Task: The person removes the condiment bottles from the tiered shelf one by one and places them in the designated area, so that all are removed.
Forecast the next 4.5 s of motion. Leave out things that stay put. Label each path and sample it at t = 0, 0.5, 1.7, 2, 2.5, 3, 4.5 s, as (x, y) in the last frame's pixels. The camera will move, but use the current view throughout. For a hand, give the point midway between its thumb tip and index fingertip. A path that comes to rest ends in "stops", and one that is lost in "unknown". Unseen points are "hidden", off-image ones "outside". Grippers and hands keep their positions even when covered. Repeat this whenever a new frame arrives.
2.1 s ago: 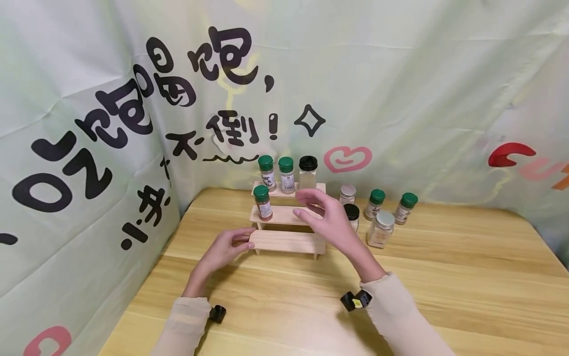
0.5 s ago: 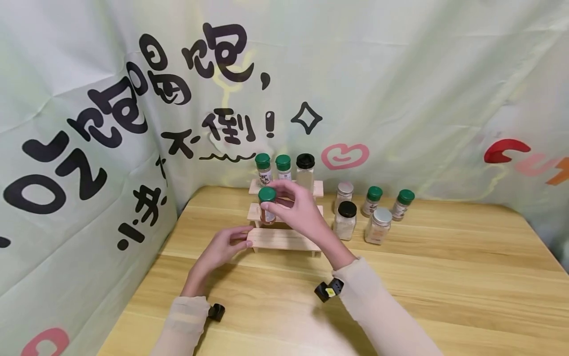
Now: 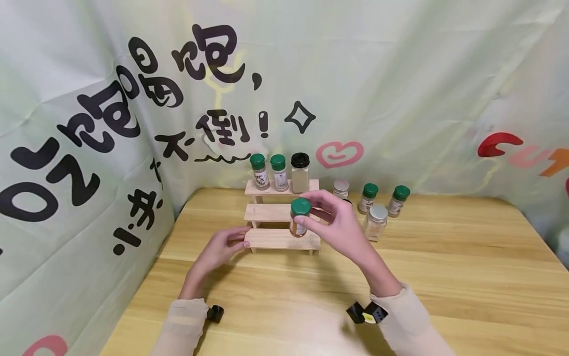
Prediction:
green-capped bottle of red spice: (300, 218) (351, 220) (409, 218) (405, 224) stops
right hand: (302, 210) (357, 211) (419, 210) (416, 214) (416, 213) (418, 198) (332, 173)

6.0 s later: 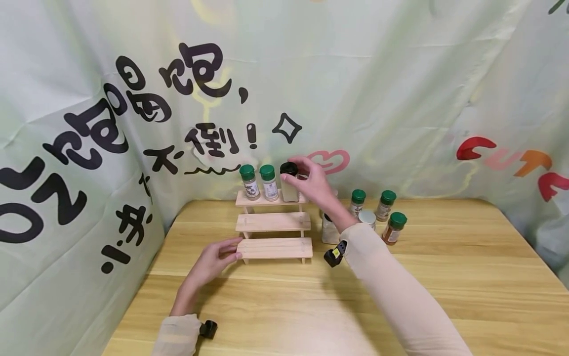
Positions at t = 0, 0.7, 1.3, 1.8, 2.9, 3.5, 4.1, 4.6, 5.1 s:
black-capped square jar of beige powder: (290, 182) (290, 181) (293, 189) (301, 203) (323, 238) (331, 245) (333, 250) stops
right hand: (289, 168) (290, 167) (293, 176) (301, 191) (326, 227) (333, 237) (335, 243) (337, 240) (336, 223)

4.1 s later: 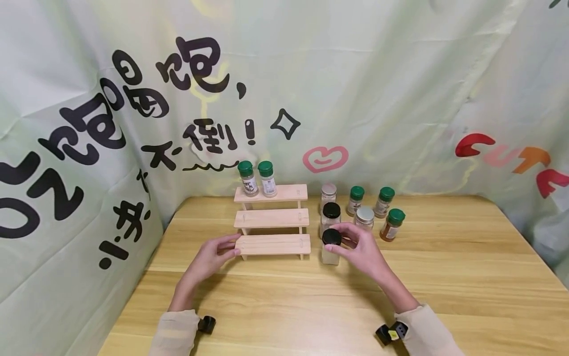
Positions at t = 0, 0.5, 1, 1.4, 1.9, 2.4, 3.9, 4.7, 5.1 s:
green-capped bottle with pale label: (268, 179) (268, 179) (268, 179) (268, 179) (268, 179) (268, 179) (267, 179) (273, 182) (280, 186)
right hand: (333, 239) (335, 237) (334, 219) (317, 205) (300, 191) (283, 177) (266, 166) (273, 168) (280, 173)

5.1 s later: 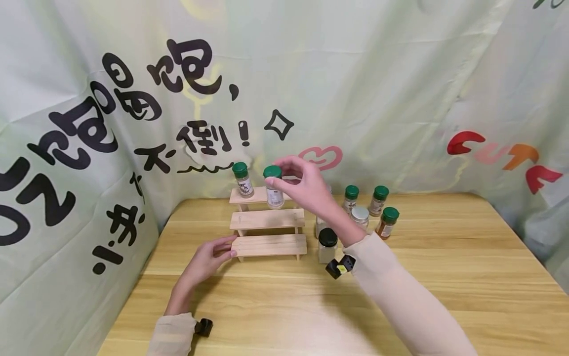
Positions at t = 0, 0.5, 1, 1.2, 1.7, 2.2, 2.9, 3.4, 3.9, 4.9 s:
green-capped bottle with pale label: (274, 187) (297, 196) (336, 208) (347, 214) (357, 228) (362, 235) (361, 244) stops
right hand: (274, 174) (300, 183) (341, 196) (354, 202) (367, 217) (372, 224) (370, 234) (368, 239) (372, 231) (313, 198)

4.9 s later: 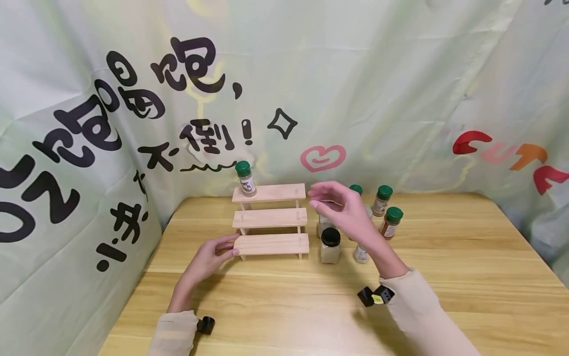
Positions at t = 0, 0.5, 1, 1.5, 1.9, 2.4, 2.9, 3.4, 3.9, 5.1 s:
green-capped bottle with dark-printed label: (246, 178) (246, 178) (246, 178) (246, 178) (246, 179) (245, 180) (246, 180) (260, 185) (284, 202) (369, 229)
right hand: (316, 197) (289, 184) (266, 174) (248, 165) (244, 166) (242, 167) (244, 167) (259, 172) (284, 189) (378, 218)

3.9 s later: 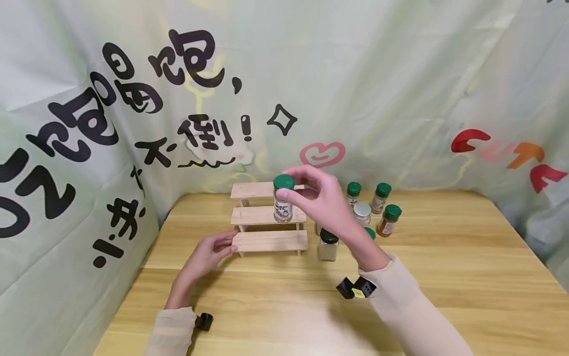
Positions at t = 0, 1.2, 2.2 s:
green-capped bottle with dark-printed label: (284, 199) (370, 226) (398, 232)
right hand: (285, 186) (378, 216) (408, 223)

